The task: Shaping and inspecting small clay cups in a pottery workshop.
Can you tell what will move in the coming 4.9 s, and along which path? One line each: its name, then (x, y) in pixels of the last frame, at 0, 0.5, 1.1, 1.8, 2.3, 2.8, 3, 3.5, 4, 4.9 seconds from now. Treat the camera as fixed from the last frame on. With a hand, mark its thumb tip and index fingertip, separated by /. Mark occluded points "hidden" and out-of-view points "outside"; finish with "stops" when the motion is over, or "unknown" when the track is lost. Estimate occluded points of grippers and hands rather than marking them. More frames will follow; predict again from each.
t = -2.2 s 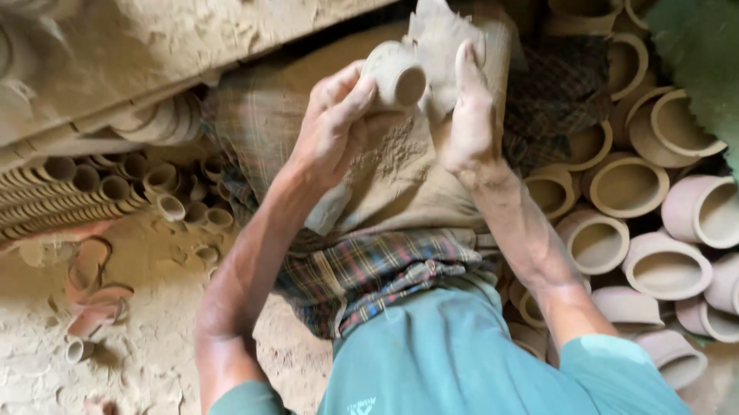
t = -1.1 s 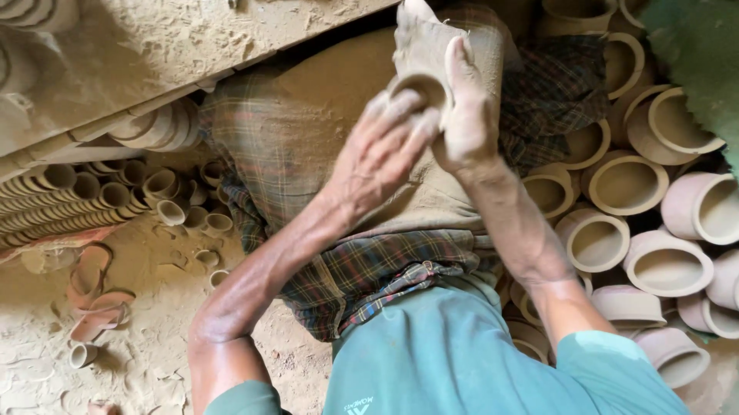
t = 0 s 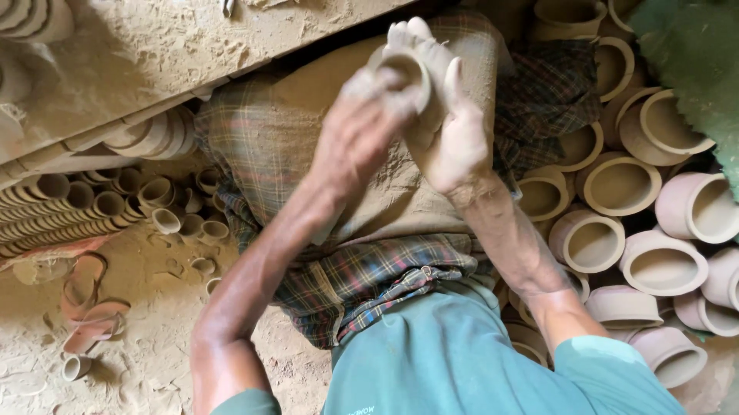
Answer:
small ribbed clay cup: (402, 78) (418, 114) (388, 105) (398, 120) (376, 115) (391, 108) (384, 95) (379, 105) (380, 82) (377, 91)
worn dusty sandpaper piece: (433, 83) (434, 71) (456, 95) (459, 103) (461, 107) (422, 105) (420, 149) (429, 81) (401, 101) (419, 131)
left hand: (398, 107)/(420, 89) (418, 149)/(430, 133) (363, 112)/(374, 119) (405, 171)/(384, 83) (349, 92)/(389, 89) (385, 80)/(403, 97) (370, 68)/(393, 83) (359, 57)/(393, 85) (366, 48)/(391, 75) (373, 86)/(386, 57)
right hand: (473, 57)/(430, 22) (474, 42)/(427, 19) (499, 75)/(459, 44) (500, 90)/(460, 66) (468, 133)/(451, 80) (379, 155)/(375, 139) (387, 150)/(373, 136) (388, 122)/(374, 112) (393, 134)/(375, 133) (410, 108)/(384, 91)

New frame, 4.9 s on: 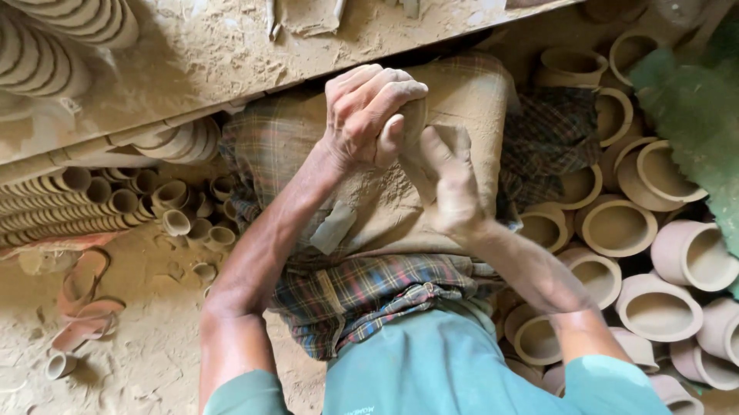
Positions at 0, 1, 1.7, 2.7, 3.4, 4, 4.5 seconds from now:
small ribbed clay cup: (406, 118) (411, 122) (428, 136) (420, 115) (426, 117) (405, 104) (397, 113)
worn dusty sandpaper piece: (436, 156) (441, 161) (452, 166) (442, 164) (447, 163) (447, 142) (436, 153)
left hand: (405, 112)/(415, 89) (395, 87)/(420, 99) (433, 130)/(437, 119) (418, 75)/(430, 96) (422, 80)/(441, 100) (407, 103)/(419, 91) (383, 76)/(412, 94)
right hand: (431, 134)/(407, 119) (437, 131)/(408, 148) (449, 142)/(415, 154) (414, 145)/(414, 136) (418, 143)/(414, 137) (466, 121)/(451, 121) (420, 151)/(411, 138)

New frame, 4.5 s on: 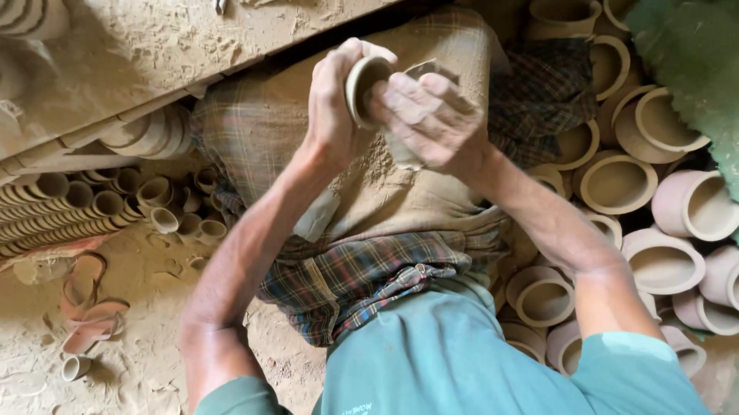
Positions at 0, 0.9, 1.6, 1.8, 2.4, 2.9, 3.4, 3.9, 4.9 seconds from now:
small ribbed clay cup: (368, 91) (397, 87) (385, 88) (384, 78) (392, 72) (393, 66) (352, 58) (380, 78) (409, 103)
worn dusty sandpaper piece: (413, 133) (400, 157) (406, 134) (427, 72) (437, 77) (434, 69) (457, 70) (420, 114) (432, 140)
left hand: (349, 51)/(383, 69) (384, 57)/(399, 77) (382, 50)/(399, 73) (375, 40)/(393, 62) (381, 34)/(398, 58) (387, 28)/(398, 51) (325, 13)/(362, 27) (369, 36)/(387, 49) (403, 85)/(415, 82)
right hand: (395, 131)/(386, 117) (371, 138)/(372, 126) (376, 123)/(366, 112) (368, 124)/(367, 107) (372, 117)/(374, 99) (382, 121)/(375, 109) (454, 85)/(424, 55) (400, 112)/(376, 101) (427, 118)/(410, 135)

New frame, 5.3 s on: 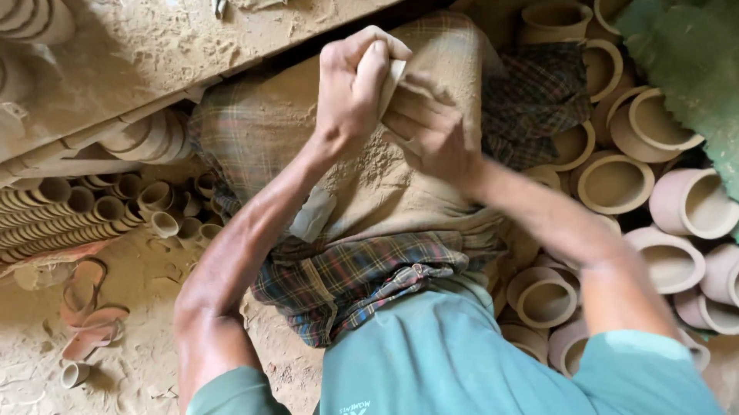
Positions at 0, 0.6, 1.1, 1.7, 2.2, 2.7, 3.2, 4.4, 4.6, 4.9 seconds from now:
small ribbed clay cup: (389, 84) (364, 85) (341, 85) (352, 104) (356, 86) (373, 97) (364, 91) hidden hidden hidden
worn dusty sandpaper piece: (413, 121) (412, 122) (443, 96) (396, 150) (407, 122) (393, 142) (393, 125) (425, 114) (433, 109) (452, 118)
left hand: (378, 45)/(400, 60) (402, 63)/(392, 60) (318, 41)/(352, 50) (339, 61)/(367, 73) (341, 42)/(370, 58) (367, 65)/(386, 70) (363, 48)/(363, 42) outside outside outside
right hand: (386, 123)/(379, 120) (429, 82)/(406, 74) (458, 83)/(434, 58) (364, 135)/(349, 116) (374, 126)/(352, 110) (376, 136)/(361, 130) (417, 79)/(379, 80) (442, 87)/(412, 87) (454, 86)/(425, 84) (473, 90)/(438, 88)

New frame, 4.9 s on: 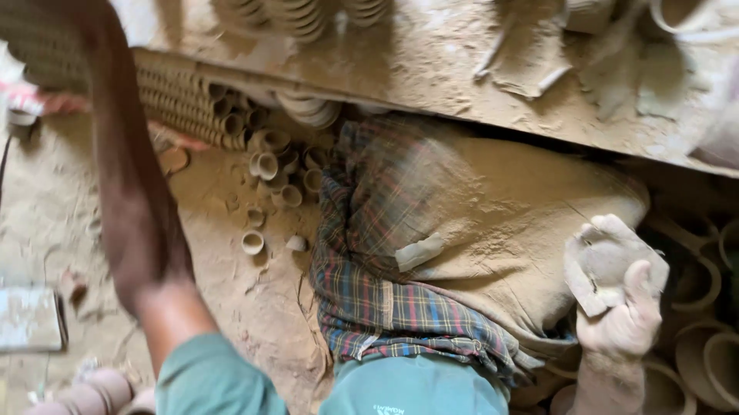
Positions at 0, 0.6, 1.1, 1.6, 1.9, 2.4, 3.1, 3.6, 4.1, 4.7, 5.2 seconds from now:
small ribbed clay cup: hidden hidden (540, 121) (554, 227) (555, 244) (530, 230) (573, 260) (573, 254) (570, 263) (567, 266) hidden
worn dusty sandpaper piece: (610, 266) (628, 300) (623, 295) (600, 278) (587, 275) (564, 259) (595, 267) (589, 266) (579, 273) (586, 279) (580, 282)
left hand: (254, 44)/(235, 15) (488, 0)/outside (524, 92)/(537, 116) (532, 193)/(546, 228) (534, 211)/(539, 247) (545, 238)/(542, 211) (561, 287)/(589, 237) (569, 283)/(583, 230) (566, 289)/(584, 239) (571, 275)/(577, 241) (566, 233)/(566, 235)
right hand: (651, 262)/(607, 235) (673, 305)/(635, 264) (673, 301)/(631, 257) (651, 277)/(602, 236) (629, 266)/(580, 229) (580, 259)/(561, 230) (625, 266)/(595, 217) (639, 254)/(596, 205) (592, 224)/(569, 219) (605, 229)/(558, 222) (617, 258)/(581, 246)

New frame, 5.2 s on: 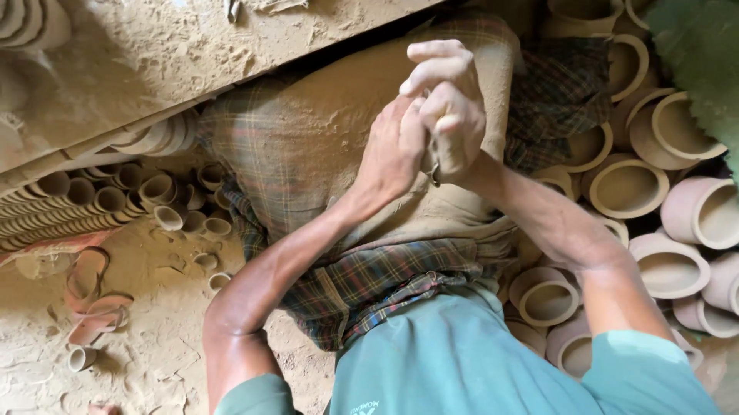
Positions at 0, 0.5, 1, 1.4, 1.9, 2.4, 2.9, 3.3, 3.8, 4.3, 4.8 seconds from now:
small ribbed clay cup: hidden hidden hidden hidden hidden hidden hidden (368, 102) (424, 136) hidden hidden
worn dusty sandpaper piece: (434, 159) (454, 134) (423, 171) (451, 132) (404, 166) (444, 124) (424, 143) (466, 123) (450, 125) (423, 192) (451, 128)
left hand: (414, 111)/(421, 110) (436, 146)/(433, 143) (435, 102)/(439, 96) (466, 125)/(459, 114) (419, 93)/(422, 93) (425, 137)/(434, 137) (426, 87)/(437, 100) (356, 61)/(376, 75) (413, 111)/(412, 104) (429, 101)/(442, 93) (426, 115)/(433, 108)
right hand: (442, 116)/(423, 119) (393, 87)/(362, 109) (437, 123)/(422, 117) (449, 35)/(415, 78) (440, 78)/(435, 87) (409, 70)/(387, 101) (467, 57)/(447, 71) (488, 27)/(469, 67) (433, 50)/(413, 89) (432, 161)/(421, 144) (414, 62)/(376, 94)

